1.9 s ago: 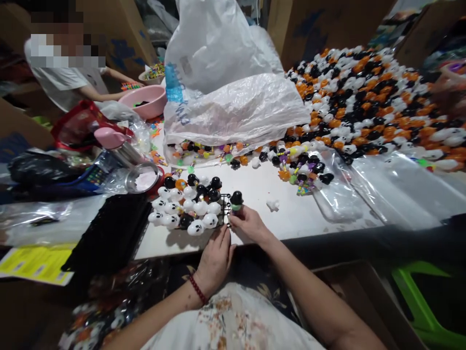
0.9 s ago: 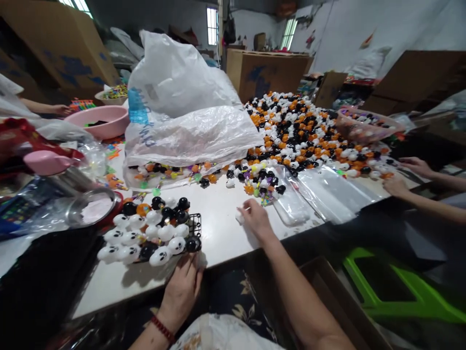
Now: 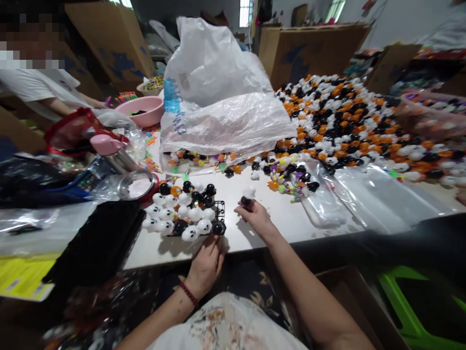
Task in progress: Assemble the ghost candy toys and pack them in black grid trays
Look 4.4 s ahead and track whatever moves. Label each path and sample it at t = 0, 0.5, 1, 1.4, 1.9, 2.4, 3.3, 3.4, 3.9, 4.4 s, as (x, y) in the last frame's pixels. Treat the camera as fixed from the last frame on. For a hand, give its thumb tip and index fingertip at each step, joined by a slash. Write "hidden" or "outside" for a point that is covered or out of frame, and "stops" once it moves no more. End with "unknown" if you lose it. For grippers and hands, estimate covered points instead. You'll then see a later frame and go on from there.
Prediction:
white ghost candy toy: (248, 197) (221, 209) (220, 216) (220, 216) (220, 216) (220, 216) hidden hidden hidden hidden
black ghost candy toy with orange body: hidden hidden hidden hidden (269, 172) (224, 208) (218, 213) hidden hidden hidden
black ghost candy toy with white body: hidden hidden hidden hidden hidden hidden hidden (310, 182) (303, 186) (240, 193)
left hand: (220, 254)/(223, 239) (220, 255)/(223, 240) (220, 252)/(224, 237) (220, 251)/(223, 237) (211, 257)/(217, 244) (204, 249)/(212, 237) (221, 222)/(225, 207) (222, 222)/(224, 207) (226, 225)/(228, 209) (226, 227)/(227, 208)
right hand: (235, 209)/(238, 207) (223, 220)/(218, 220) (238, 208)/(236, 202) (297, 187)/(301, 182) (268, 186)/(268, 179) (222, 219)/(221, 212) (219, 221)/(215, 219) (225, 217)/(222, 214) (298, 194)/(300, 191) (245, 206)/(245, 204)

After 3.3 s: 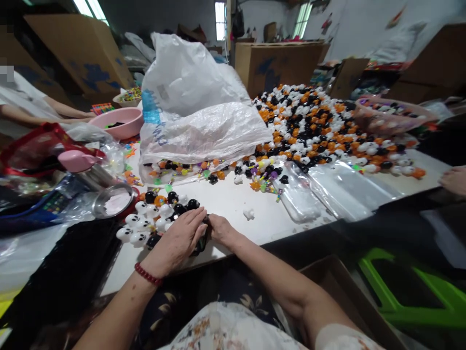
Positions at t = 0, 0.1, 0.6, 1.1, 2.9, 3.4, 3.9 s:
black grid tray filled with ghost candy toys: (160, 224) (160, 224) (160, 224) (160, 224) (160, 224) (143, 232) (139, 259)
black ghost candy toy with orange body: (205, 221) hidden hidden hidden hidden hidden (187, 249)
black ghost candy toy with white body: hidden (285, 182) (281, 186) (221, 199) (210, 212) (198, 227) (180, 248)
left hand: (206, 229)/(209, 214) (206, 229)/(208, 214) (211, 232)/(212, 215) (211, 234)/(211, 215) (211, 220)/(213, 202) (206, 222)/(205, 203) (111, 259)/(133, 237)
right hand: (206, 228)/(202, 227) (212, 224)/(208, 221) (279, 194)/(281, 190) (231, 210)/(230, 209) (209, 216)/(207, 217) (212, 219)/(208, 219) (206, 246)/(202, 249)

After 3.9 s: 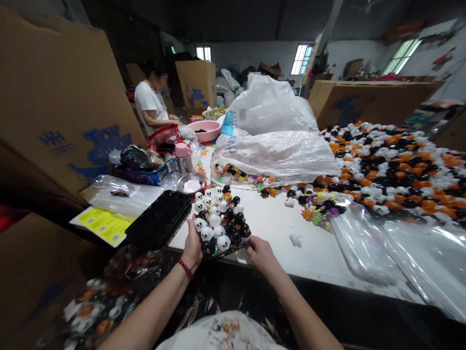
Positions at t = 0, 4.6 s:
black ghost candy toy with green body: (209, 247) (202, 238)
white ghost candy toy: (224, 243) (217, 236)
left hand: (190, 219)/(202, 210) (316, 257)/(316, 241)
right hand: (250, 245)/(245, 246) (364, 233)/(360, 238)

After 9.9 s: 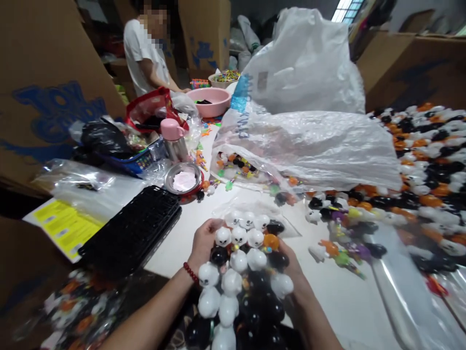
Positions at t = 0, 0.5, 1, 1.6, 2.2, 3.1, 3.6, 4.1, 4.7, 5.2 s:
black grid tray filled with ghost candy toys: (240, 282) (241, 281) (240, 283) (241, 281) (241, 284) (245, 281) (245, 283) (247, 288) outside (231, 330)
black ghost candy toy with green body: hidden hidden hidden (204, 324) (204, 324) (205, 315) (208, 319) (208, 329) (208, 336) (191, 283)
white ghost candy toy: hidden hidden hidden (230, 334) (231, 338) (230, 331) (230, 331) (230, 344) (255, 334) (222, 283)
black ghost candy toy with orange body: hidden hidden hidden hidden hidden hidden hidden hidden (300, 349) (251, 291)
clear plastic bag: (244, 228) (251, 229) (248, 223) (244, 221) (244, 235) (247, 261) (245, 272) (247, 295) outside (232, 297)
left hand: (228, 229)/(223, 225) (231, 229)/(222, 227) (217, 234)/(217, 243) (213, 224)/(212, 231) (210, 247)/(207, 261) (200, 279)/(200, 291) (188, 310)/(181, 329) unknown

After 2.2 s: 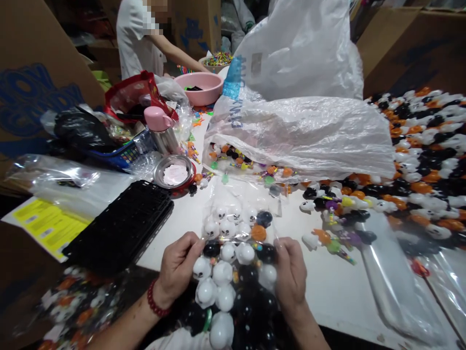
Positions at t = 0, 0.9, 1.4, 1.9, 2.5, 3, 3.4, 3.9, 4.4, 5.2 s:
black grid tray filled with ghost candy toys: (233, 277) (237, 274) (238, 276) (239, 281) outside (213, 338) (202, 283) (184, 310) (185, 308) (193, 304)
black ghost candy toy with green body: (195, 319) (196, 310) (199, 314) (199, 323) outside (169, 289) (164, 261) (141, 289) (139, 294) (150, 295)
white ghost candy toy: (222, 331) (222, 324) (222, 324) (222, 336) outside (203, 288) (190, 261) (169, 293) (168, 298) (178, 295)
black ghost candy toy with orange body: hidden hidden hidden hidden outside (235, 296) (215, 266) hidden hidden (206, 307)
clear plastic bag: (237, 228) (239, 254) (238, 265) (239, 287) outside (214, 304) (201, 283) (182, 337) (180, 335) (192, 322)
small white paper label: hidden hidden hidden hidden hidden hidden hidden hidden (177, 174) (134, 267)
left hand: (201, 242)/(199, 256) (191, 275)/(192, 286) (179, 306)/(171, 325) unknown
right hand: (282, 244)/(275, 249) (287, 285)/(276, 275) (290, 321)/(279, 311) outside (435, 305)/(452, 345) unknown

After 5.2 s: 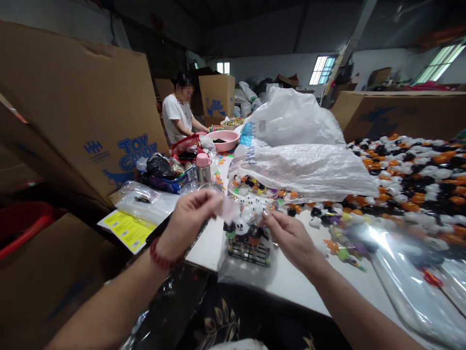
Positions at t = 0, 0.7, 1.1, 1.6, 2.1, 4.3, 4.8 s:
black grid tray filled with ghost candy toys: (249, 233) (261, 247) (263, 252) (237, 291) outside hidden hidden
clear plastic bag: (249, 241) (261, 247) (263, 252) (236, 278) outside hidden hidden
small white paper label: (229, 208) (244, 239) (257, 241) hidden hidden hidden hidden
left hand: (223, 199)/(221, 207) (244, 232)/(240, 242) (248, 240)/(238, 231) outside/(217, 276) outside (186, 246)/(174, 230) unknown
right hand: (264, 213)/(260, 229) (244, 277)/(233, 270) (242, 290)/(230, 288) unknown

